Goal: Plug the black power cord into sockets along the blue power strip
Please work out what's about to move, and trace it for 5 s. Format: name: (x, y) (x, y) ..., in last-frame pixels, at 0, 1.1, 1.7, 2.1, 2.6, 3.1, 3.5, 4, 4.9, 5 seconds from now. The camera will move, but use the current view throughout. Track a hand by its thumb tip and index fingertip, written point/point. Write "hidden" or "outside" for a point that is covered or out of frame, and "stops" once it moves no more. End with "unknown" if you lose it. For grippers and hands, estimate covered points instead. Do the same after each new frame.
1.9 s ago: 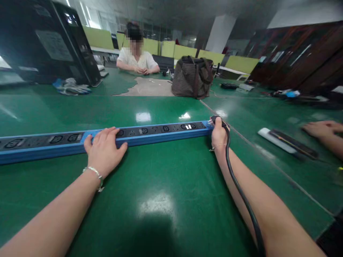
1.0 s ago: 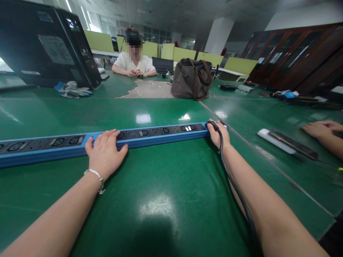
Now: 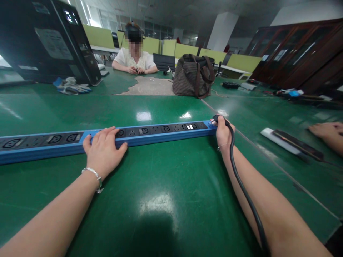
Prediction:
black power cord with plug: hidden (204, 180) (203, 180) (201, 180) (199, 182) (199, 181) (199, 184) (199, 184) (167, 184) (161, 186)

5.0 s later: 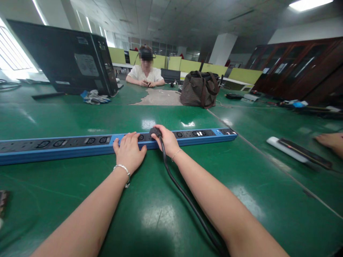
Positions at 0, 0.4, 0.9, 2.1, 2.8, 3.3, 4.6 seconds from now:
black power cord with plug: (177, 186) (164, 187) (162, 186) (161, 187) (159, 184) (158, 183) (105, 187)
left hand: (143, 144)/(140, 135) (143, 145)/(141, 135) (143, 144)/(140, 134) (155, 142)/(154, 134) (154, 140)/(154, 135) (153, 139)/(156, 133) (114, 137)/(113, 128)
right hand: (153, 134)/(153, 127) (149, 135)/(146, 130) (151, 141)/(149, 130) (165, 153)/(160, 138) (165, 151)/(159, 138) stops

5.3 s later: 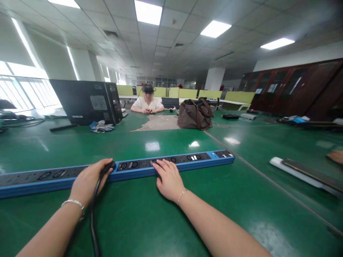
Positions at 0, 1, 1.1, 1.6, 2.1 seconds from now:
black power cord with plug: (93, 204) (97, 216) (96, 216) (27, 223) (42, 234)
left hand: (113, 169)/(112, 161) (112, 167)/(111, 160) (107, 164)/(105, 157) (64, 163)/(57, 163) (73, 167)/(69, 163)

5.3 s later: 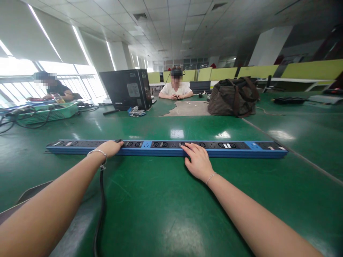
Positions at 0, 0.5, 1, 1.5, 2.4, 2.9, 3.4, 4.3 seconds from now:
black power cord with plug: (103, 193) (104, 192) (82, 193) (123, 193) (122, 193) (120, 192) (119, 191) (128, 186)
left hand: (123, 142)/(117, 147) (117, 133)/(110, 142) (105, 132)/(99, 142) (144, 139)/(136, 153) (148, 144)/(141, 152) (148, 142)/(141, 147) (147, 143)/(141, 147) (151, 133)/(145, 147)

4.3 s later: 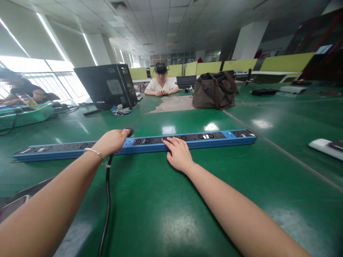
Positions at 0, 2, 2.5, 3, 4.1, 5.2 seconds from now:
black power cord with plug: (108, 186) (134, 191) (135, 190) (135, 189) (138, 185) (140, 185)
left hand: (130, 130)/(126, 145) (158, 143)/(154, 149) unknown

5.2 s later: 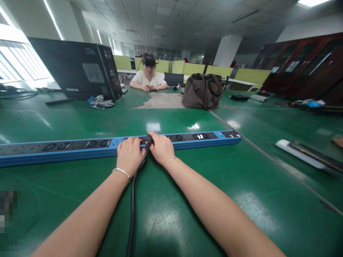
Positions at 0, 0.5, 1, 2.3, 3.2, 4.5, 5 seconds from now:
black power cord with plug: (133, 191) (133, 190) (170, 186) (198, 190) (196, 192) hidden (233, 192)
right hand: (148, 141)/(148, 134) (149, 138)/(150, 131) (176, 127)/(175, 124) (188, 136)/(184, 132) (187, 136)/(186, 131) unknown

